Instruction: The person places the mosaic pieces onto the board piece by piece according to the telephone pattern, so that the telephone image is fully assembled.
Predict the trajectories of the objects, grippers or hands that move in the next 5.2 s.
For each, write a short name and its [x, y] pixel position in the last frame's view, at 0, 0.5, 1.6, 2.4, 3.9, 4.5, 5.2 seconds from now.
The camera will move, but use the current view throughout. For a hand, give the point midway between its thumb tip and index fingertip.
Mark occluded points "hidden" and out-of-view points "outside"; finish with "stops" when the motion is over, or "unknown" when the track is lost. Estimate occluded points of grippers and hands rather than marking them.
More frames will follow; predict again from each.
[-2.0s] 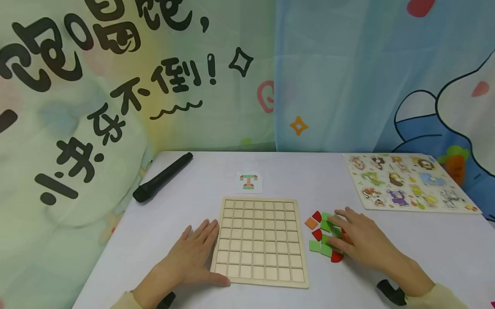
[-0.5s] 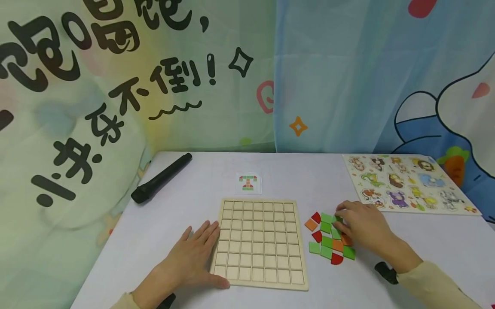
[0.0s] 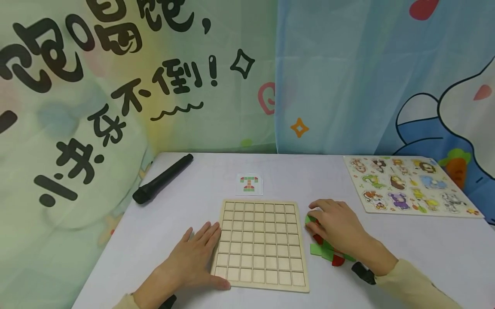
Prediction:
light green square tile: [310, 220] [282, 226] stops
red quarter-circle tile: [318, 219] [318, 219] [318, 219] [318, 219] [302, 212] [281, 215] [279, 217]
right hand: [312, 220] [288, 226] [293, 219] [333, 221] [305, 213] [284, 215] [283, 215]

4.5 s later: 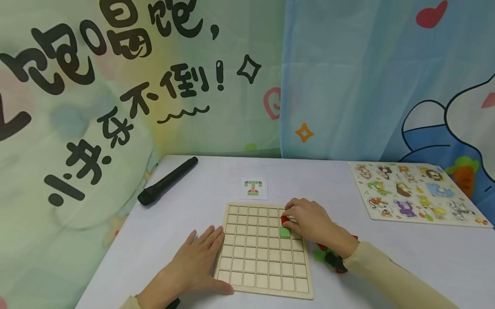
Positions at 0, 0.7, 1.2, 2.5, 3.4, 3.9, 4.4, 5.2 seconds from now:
light green square tile: [333, 225] [333, 225] [333, 225] hidden [332, 226] [327, 220] [283, 217] [274, 221]
right hand: [288, 220] [287, 220] [287, 220] [323, 217] [337, 226] [331, 221] [290, 217] [280, 221]

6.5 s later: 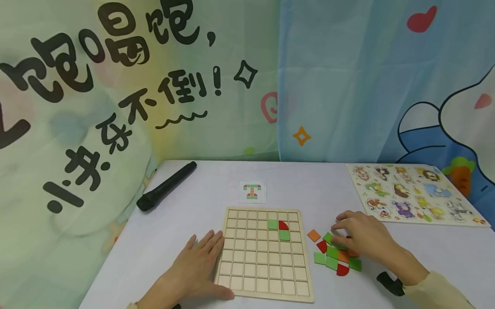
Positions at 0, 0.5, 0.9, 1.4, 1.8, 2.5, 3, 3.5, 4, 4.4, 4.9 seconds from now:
green square tile: [329, 238] [327, 237] [327, 237] [315, 224] [273, 223] [262, 224] stops
right hand: [334, 236] [330, 240] [331, 239] [318, 225] [280, 221] [269, 224] [270, 221] [293, 213] [327, 225] [341, 244] [341, 245]

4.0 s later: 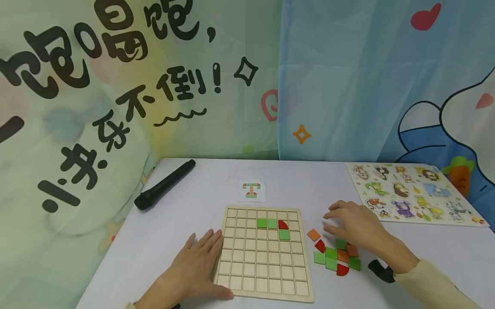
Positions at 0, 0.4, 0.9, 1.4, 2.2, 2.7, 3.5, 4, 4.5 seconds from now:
green square tile: [341, 245] [341, 243] [341, 242] [328, 230] [256, 218] [252, 222] stops
right hand: [327, 225] [341, 243] [341, 245] [327, 233] [261, 220] [257, 223] [279, 217] [327, 233] [323, 247]

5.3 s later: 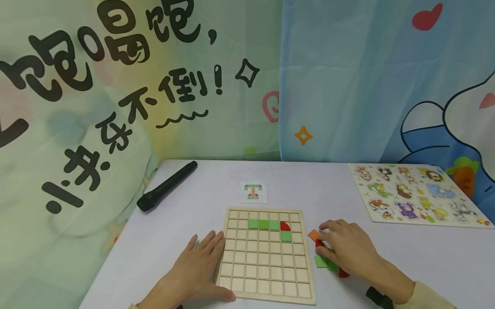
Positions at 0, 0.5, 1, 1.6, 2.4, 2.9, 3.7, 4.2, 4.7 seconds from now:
red quarter-circle tile: [319, 244] [284, 227] [255, 220] [245, 222] stops
right hand: [320, 243] [289, 229] [262, 221] [251, 222] [250, 223] [249, 222] [268, 214] [313, 222] [324, 252]

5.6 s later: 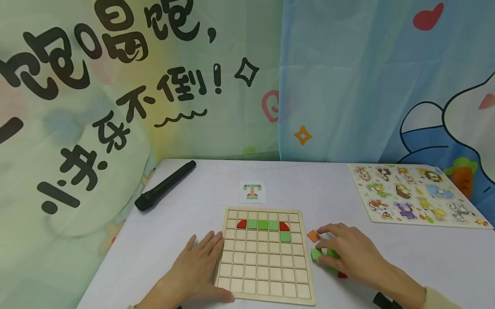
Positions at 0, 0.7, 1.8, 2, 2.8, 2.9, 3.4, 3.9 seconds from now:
light green square tile: [316, 254] [261, 236] [241, 232] stops
orange square tile: [313, 236] [313, 236] [313, 236] [313, 236] [313, 236] [313, 236] [313, 237] [300, 229]
right hand: [320, 254] [268, 237] [249, 234] [249, 233] [307, 225] [313, 230] [317, 236] [303, 229]

